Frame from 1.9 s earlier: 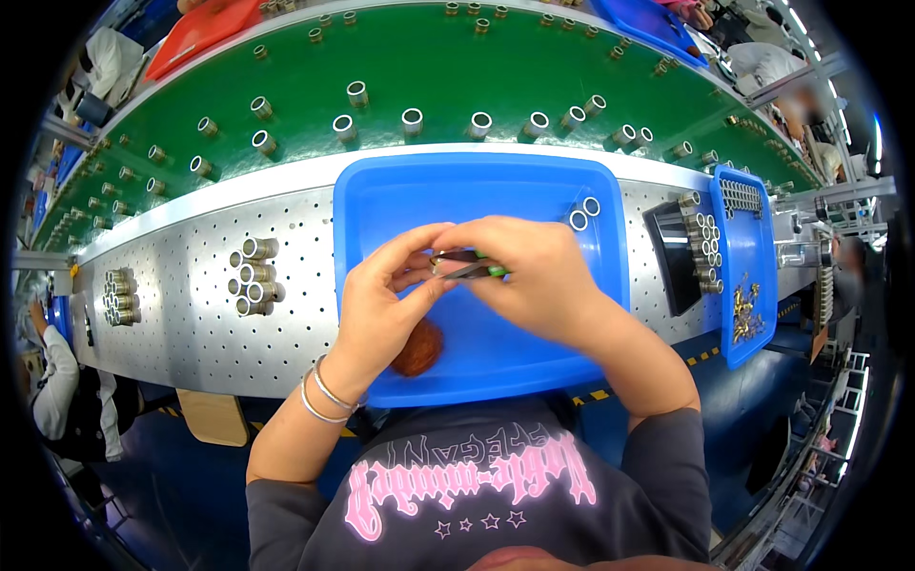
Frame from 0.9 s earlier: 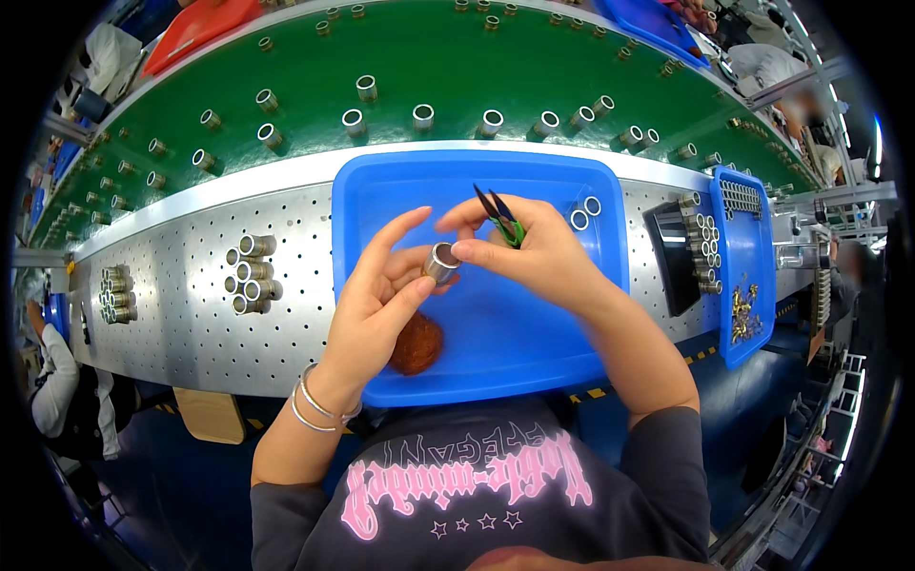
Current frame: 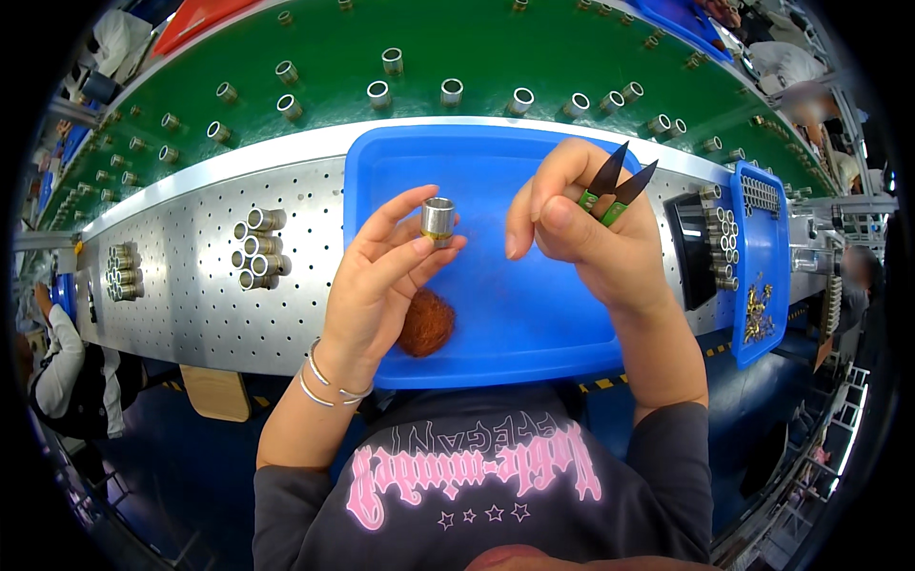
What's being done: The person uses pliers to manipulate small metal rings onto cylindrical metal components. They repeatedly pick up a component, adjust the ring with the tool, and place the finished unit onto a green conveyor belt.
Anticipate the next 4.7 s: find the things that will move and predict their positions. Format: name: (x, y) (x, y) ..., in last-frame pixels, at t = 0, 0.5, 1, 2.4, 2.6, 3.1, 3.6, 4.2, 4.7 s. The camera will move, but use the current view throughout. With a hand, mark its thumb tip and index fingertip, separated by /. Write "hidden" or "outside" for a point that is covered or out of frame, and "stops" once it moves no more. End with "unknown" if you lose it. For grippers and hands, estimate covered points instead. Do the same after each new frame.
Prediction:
green-handled snips: (610, 190) (600, 120) (685, 144) (480, 217) (445, 235) (485, 170) (463, 215) (461, 218) (483, 211)
silver metal cylinder: (437, 220) (466, 244) (444, 228) (410, 204) (421, 201) (404, 199) (406, 200) (413, 207) (410, 206)
left hand: (428, 236)/(431, 189) (460, 274)/(451, 204) (442, 255)/(436, 196) (409, 227)/(402, 178) (422, 239)/(416, 186) (401, 218)/(397, 176) (406, 223)/(394, 174) (417, 231)/(401, 179) (413, 226)/(403, 178)
right hand: (548, 212)/(539, 211) (538, 103)/(531, 118) (682, 104)/(664, 106) (448, 237)/(443, 197) (438, 244)/(418, 219) (460, 185)/(463, 155) (458, 224)/(461, 209) (459, 224)/(462, 212) (450, 237)/(458, 205)

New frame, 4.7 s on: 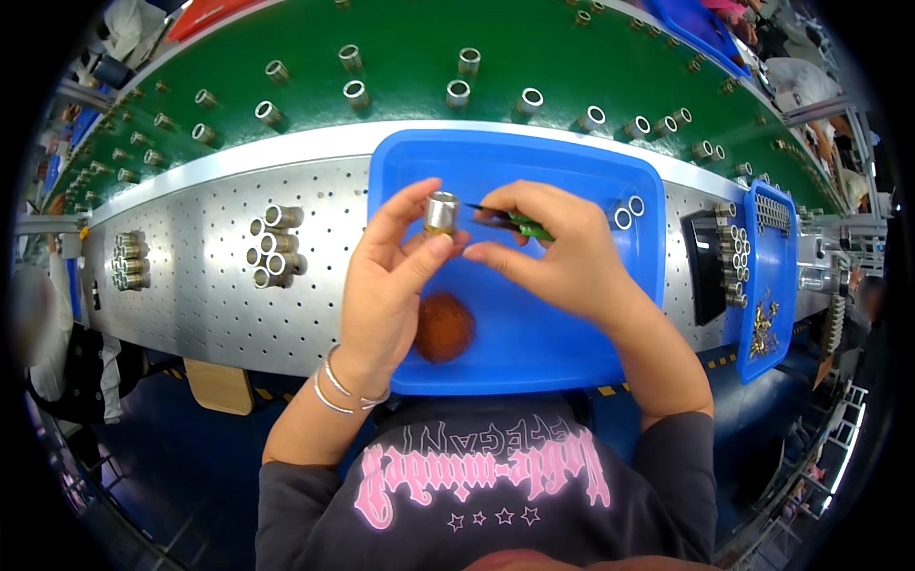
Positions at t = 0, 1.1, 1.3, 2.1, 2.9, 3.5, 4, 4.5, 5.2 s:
green-handled snips: (515, 223) (520, 243) (520, 252) (512, 235) (499, 237) (498, 237) (509, 234) (498, 237) (526, 229)
silver metal cylinder: (440, 213) (456, 225) (459, 229) (440, 213) (447, 221) stops
left hand: (443, 234)/(434, 183) (462, 250)/(459, 194) (458, 257)/(466, 198) (445, 236)/(438, 183) (463, 254)/(437, 186) (462, 257)/(440, 189) (459, 253)/(438, 189) (460, 254)/(441, 189) (456, 253)/(443, 203)
right hand: (480, 247)/(490, 215) (499, 249)/(499, 223) (505, 255)/(502, 226) (502, 248)/(502, 213) (495, 246)/(490, 224) (493, 248)/(489, 226) (495, 244)/(493, 225) (490, 246)/(483, 225) (502, 238)/(500, 216)

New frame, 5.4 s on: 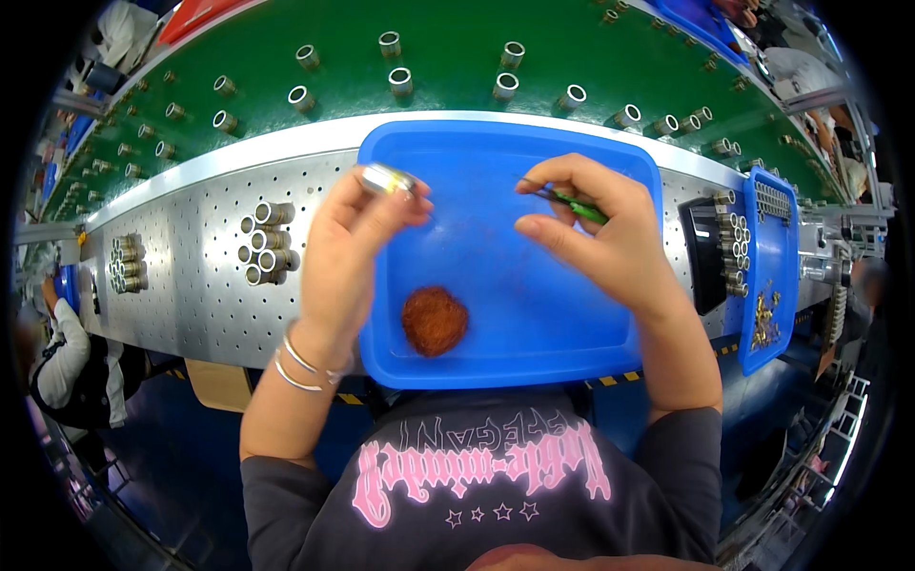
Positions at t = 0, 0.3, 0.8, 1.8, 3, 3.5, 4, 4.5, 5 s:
green-handled snips: (572, 204) (670, 137) (716, 118) (459, 288) (531, 254) (520, 252) (527, 200) (631, 200) (571, 187)
silver metal cylinder: (385, 181) (359, 90) (374, 94) stops
silver metal cylinder: (703, 114) (703, 114) (705, 111) hidden (435, 248) (429, 248) (449, 267) (428, 252) (414, 240)
left hand: (401, 192)/(407, 181) (353, 99)/(347, 97) (402, 138)/(408, 124) (450, 286)/(455, 232) (424, 268)/(431, 210) (427, 271)/(431, 211) (445, 287)/(444, 220) (429, 275)/(430, 216) (420, 264)/(415, 209)
right hand: (529, 213)/(536, 191) (651, 129)/(641, 131) (705, 109)/(709, 108) (463, 287)/(465, 273) (491, 257)/(496, 249) (475, 262)/(481, 261) (475, 212)/(470, 217) (576, 186)/(560, 193) (512, 187)/(495, 170)

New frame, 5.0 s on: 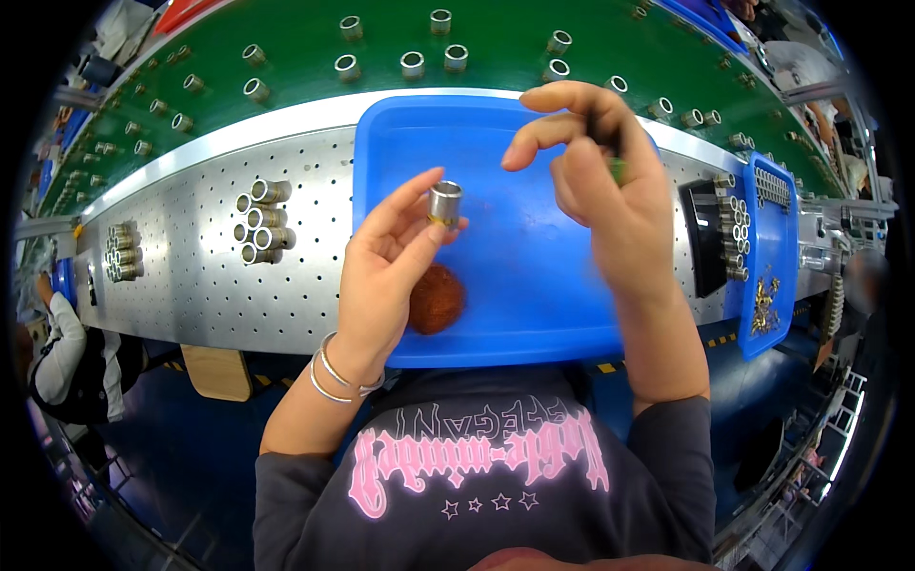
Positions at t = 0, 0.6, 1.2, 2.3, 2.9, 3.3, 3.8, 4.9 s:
green-handled snips: (609, 150) (489, 207) (494, 212) (505, 207) (520, 204) (540, 188) (537, 199) (514, 213)
silver metal cylinder: (445, 204) (429, 192) (432, 194) (437, 191) (458, 194) (462, 194) (461, 196) (431, 190)
left hand: (447, 231)/(440, 178) (429, 215)/(419, 165) (434, 219)/(417, 167) (438, 213)/(428, 166) (455, 213)/(452, 165) (449, 206)/(455, 165) (452, 211)/(457, 166) (441, 210)/(428, 160)
right hand: (555, 146)/(535, 132) (475, 222)/(477, 194) (480, 223)/(480, 204) (480, 223)/(487, 198) (503, 215)/(500, 190) (503, 199)/(507, 181) (509, 203)/(509, 178) (497, 225)/(498, 189)

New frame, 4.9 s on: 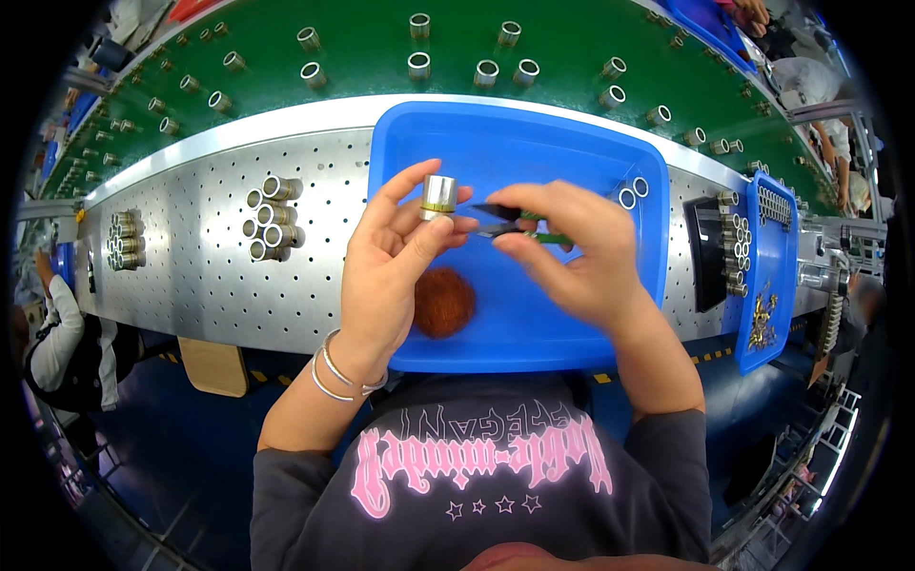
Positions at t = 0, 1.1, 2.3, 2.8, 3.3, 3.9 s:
green-handled snips: (520, 224) (516, 224) (645, 75) (575, 194) (496, 280) (558, 288)
silver metal cylinder: (439, 197) (460, 208) (426, 64) stops
silver metal cylinder: (615, 67) (615, 67) (628, 75) (515, 196) (495, 213) (469, 238)
left hand: (448, 218)/(436, 166) (468, 241)/(449, 177) (402, 88)/(412, 75) (478, 218)/(494, 176) (479, 273)/(485, 215) (461, 261)/(459, 195)
right hand: (502, 236)/(505, 200) (503, 233)/(505, 217) (637, 77)/(641, 72) (538, 194)/(531, 184) (487, 280)/(485, 261) (521, 298)/(521, 280)

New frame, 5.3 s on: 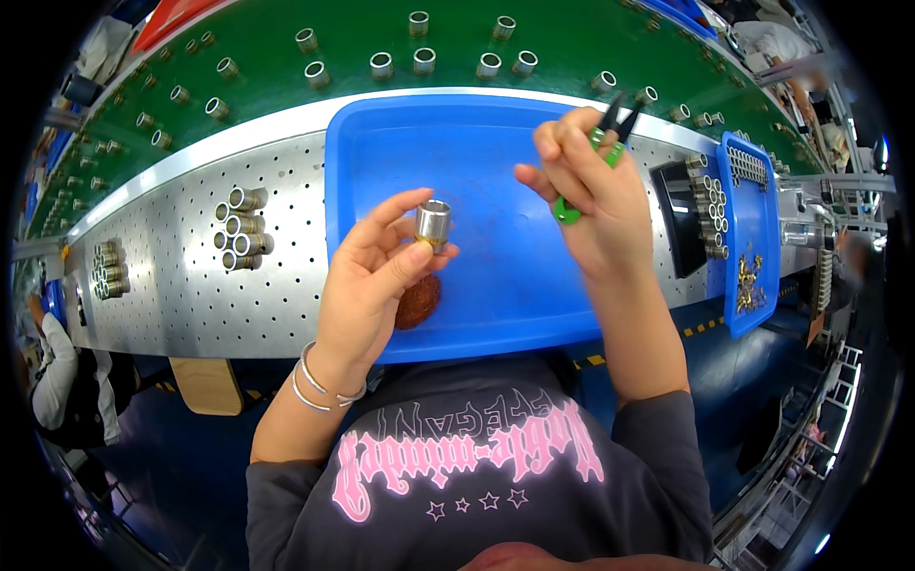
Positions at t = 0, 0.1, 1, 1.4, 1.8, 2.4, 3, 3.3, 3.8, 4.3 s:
green-handled snips: (603, 146) (622, 159) (633, 145) (517, 178) (447, 225) (504, 150) (491, 173) (485, 175) stops
silver metal cylinder: (432, 223) (424, 214) (439, 231) (408, 204) (416, 200) (403, 128) (434, 142) stops
left hand: (430, 247)/(426, 193) (423, 236)/(421, 188) (432, 258)/(433, 205) (406, 224)/(404, 179) (418, 236)/(414, 183) (395, 150)/(395, 108) (422, 158)/(431, 120) (417, 158)/(427, 122) unknown
right hand: (568, 128)/(555, 139) (585, 142)/(570, 153) (570, 132)/(550, 143) (470, 177)/(465, 147) (433, 234)/(426, 214) (484, 167)/(481, 132) (472, 182)/(469, 161) (465, 190)/(463, 163) unknown

